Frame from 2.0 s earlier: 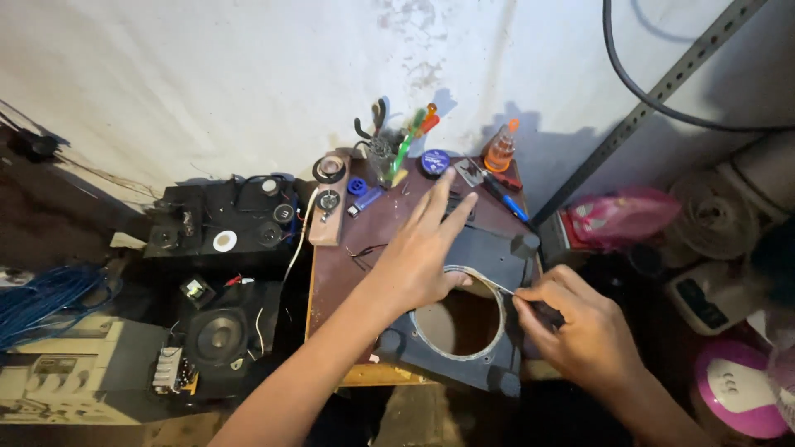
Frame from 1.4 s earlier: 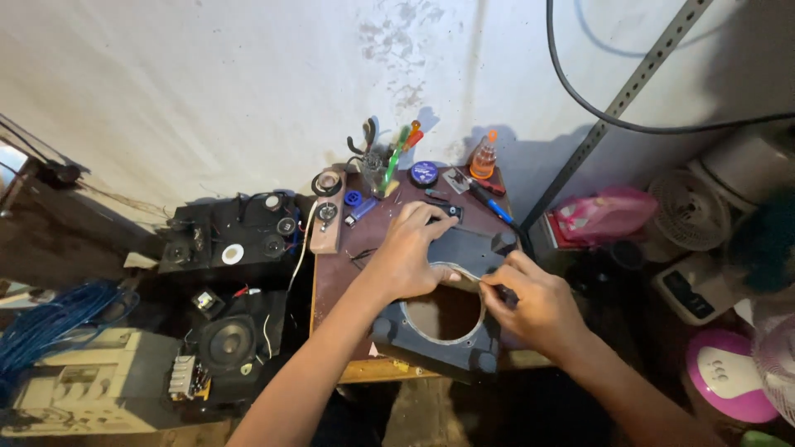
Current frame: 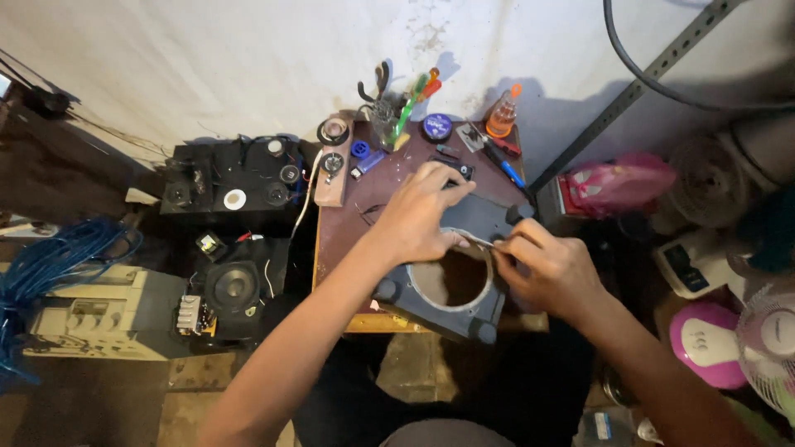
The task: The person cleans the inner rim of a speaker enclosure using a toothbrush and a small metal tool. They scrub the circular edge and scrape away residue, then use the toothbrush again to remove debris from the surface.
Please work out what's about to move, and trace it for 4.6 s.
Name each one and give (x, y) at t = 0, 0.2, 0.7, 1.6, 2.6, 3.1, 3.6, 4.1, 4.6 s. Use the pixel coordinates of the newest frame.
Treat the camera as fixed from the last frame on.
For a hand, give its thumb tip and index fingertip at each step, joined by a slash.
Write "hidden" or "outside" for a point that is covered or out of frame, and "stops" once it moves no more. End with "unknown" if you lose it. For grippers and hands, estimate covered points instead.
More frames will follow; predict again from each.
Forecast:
flat screwdriver with red and black handle: (494, 247) (490, 244) (493, 242) (517, 223) (545, 207) (397, 230) (362, 239) (350, 227) (455, 198)
green toothbrush: (407, 112) (407, 112) (407, 112) (407, 112) (407, 112) (407, 112) (402, 113) (480, 63) (522, 136)
left hand: (458, 245)/(469, 192) (458, 244)/(466, 190) (461, 247)/(469, 195) (451, 233)/(449, 222) (447, 249)/(434, 252) (402, 206)/(425, 216) (355, 216)/(384, 222) (343, 205)/(373, 211) (498, 190)/(497, 185)
right hand: (493, 245)/(502, 256) (487, 242)/(494, 251) (490, 241)/(497, 250) (521, 223)/(520, 220) (545, 211)/(556, 197) (411, 256)/(410, 253) (416, 99)/(420, 91) (497, 42)/(501, 26) (539, 130)/(522, 107)

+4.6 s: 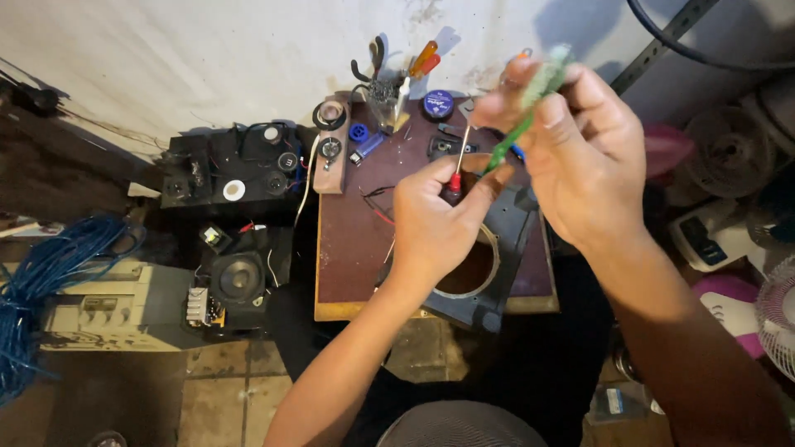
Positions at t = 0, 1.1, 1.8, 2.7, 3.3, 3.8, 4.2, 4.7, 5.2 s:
flat screwdriver with red and black handle: (455, 183) (414, 194) (415, 196) (394, 196) (408, 207) (410, 202) (412, 201) (375, 208) (376, 224)
green toothbrush: (525, 112) (516, 297) (519, 240) (510, 244) (533, 196) (550, 184) (549, 184) (529, 192) (514, 164)
left hand: (501, 172)/(500, 166) (430, 212)/(413, 201) (428, 210)/(418, 193) (403, 190)/(398, 162) (422, 210)/(407, 215) (420, 211)/(410, 209) (421, 210)/(413, 203) (387, 196)/(394, 203) (386, 217)/(398, 209)
right hand: (544, 103)/(525, 78) (556, 302)/(548, 291) (546, 247)/(547, 238) (538, 244)/(541, 246) (555, 208)/(585, 222) (588, 190)/(590, 187) (583, 188)/(589, 184) (557, 198)/(574, 193) (540, 161)/(564, 161)

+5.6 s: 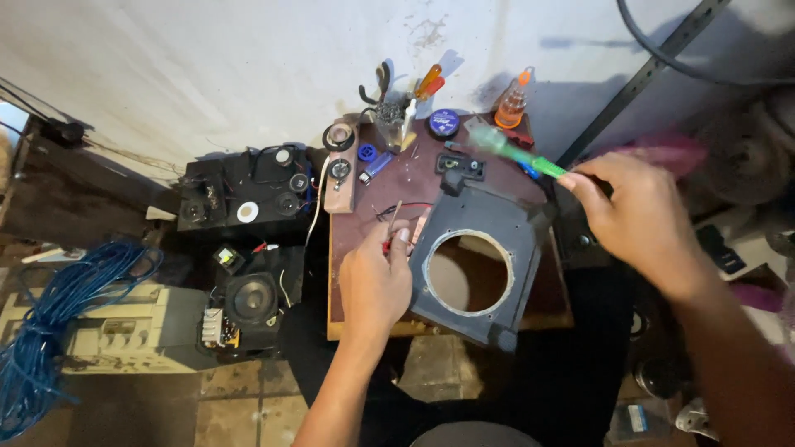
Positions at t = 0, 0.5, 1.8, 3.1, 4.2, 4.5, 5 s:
dark gray speaker enclosure: (473, 264) (475, 264) (457, 270) (429, 283) (435, 280) stops
flat screwdriver with red and black handle: (388, 242) (398, 234) (401, 243) (501, 270) (472, 277) (476, 278) (472, 272)
green toothbrush: (532, 160) (525, 216) (532, 196) (494, 240) stops
left hand: (399, 236)/(408, 228) (407, 225)/(409, 227) (420, 267)/(406, 256) (440, 227)/(451, 197) (454, 258)/(430, 204) stops
right hand: (566, 180)/(575, 179) (540, 244)/(546, 229) (550, 222)/(552, 213) (536, 289)/(507, 261) (481, 292)/(470, 277) (485, 293)/(476, 277) (482, 288)/(472, 269)

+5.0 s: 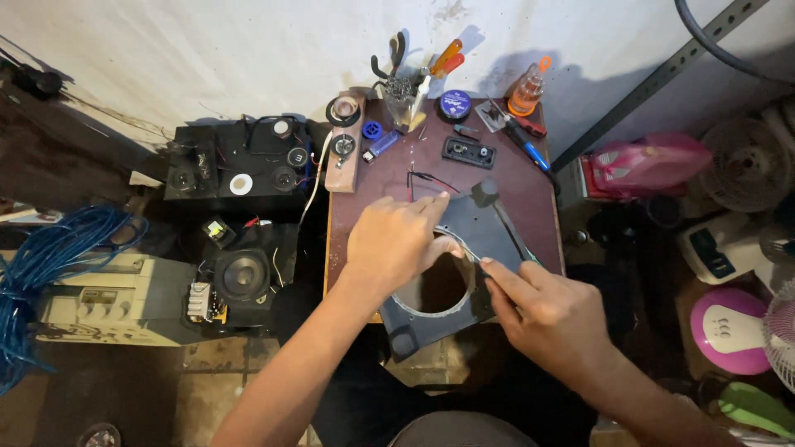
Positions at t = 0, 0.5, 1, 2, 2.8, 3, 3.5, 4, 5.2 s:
flat screwdriver with red and black handle: (484, 264) (493, 268) (496, 270) (484, 265) (499, 272) (495, 272) (484, 264) stops
left hand: (457, 247)/(445, 194) (456, 248)/(448, 198) (457, 249)/(451, 198) (453, 243)/(452, 200) (461, 250)/(453, 199) (465, 251)/(454, 200) (460, 249)/(454, 201) (452, 247)/(460, 209) (452, 247)/(461, 210)
right hand: (493, 282)/(485, 261) (501, 281)/(490, 259) (505, 289)/(494, 266) (492, 279)/(484, 261) (506, 292)/(502, 266) (499, 291)/(496, 266) (488, 286)/(484, 259) (494, 283)/(475, 255) (510, 279)/(483, 250)

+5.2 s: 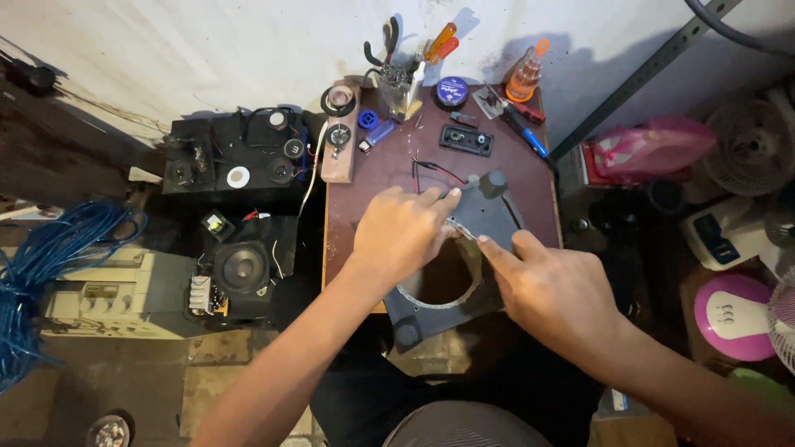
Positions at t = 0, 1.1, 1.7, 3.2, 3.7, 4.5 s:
right hand: (506, 264)/(478, 236) (493, 250)/(462, 228) (502, 262)/(474, 237) (499, 264)/(475, 235) (505, 264)/(478, 236) (499, 261)/(471, 232)

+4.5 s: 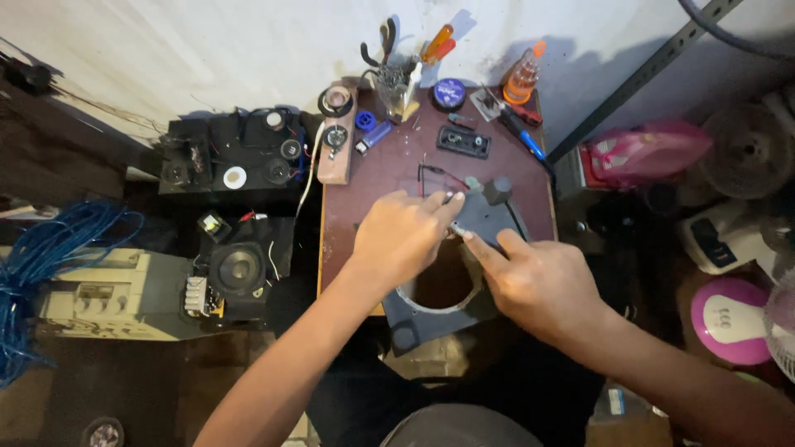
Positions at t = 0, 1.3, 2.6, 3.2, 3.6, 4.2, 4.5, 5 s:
left hand: (442, 232)/(459, 199) (408, 221)/(409, 196) (431, 232)/(424, 201) stops
right hand: (493, 261)/(464, 232) (483, 250)/(473, 238) (477, 245)/(464, 233) (486, 250)/(477, 237) stops

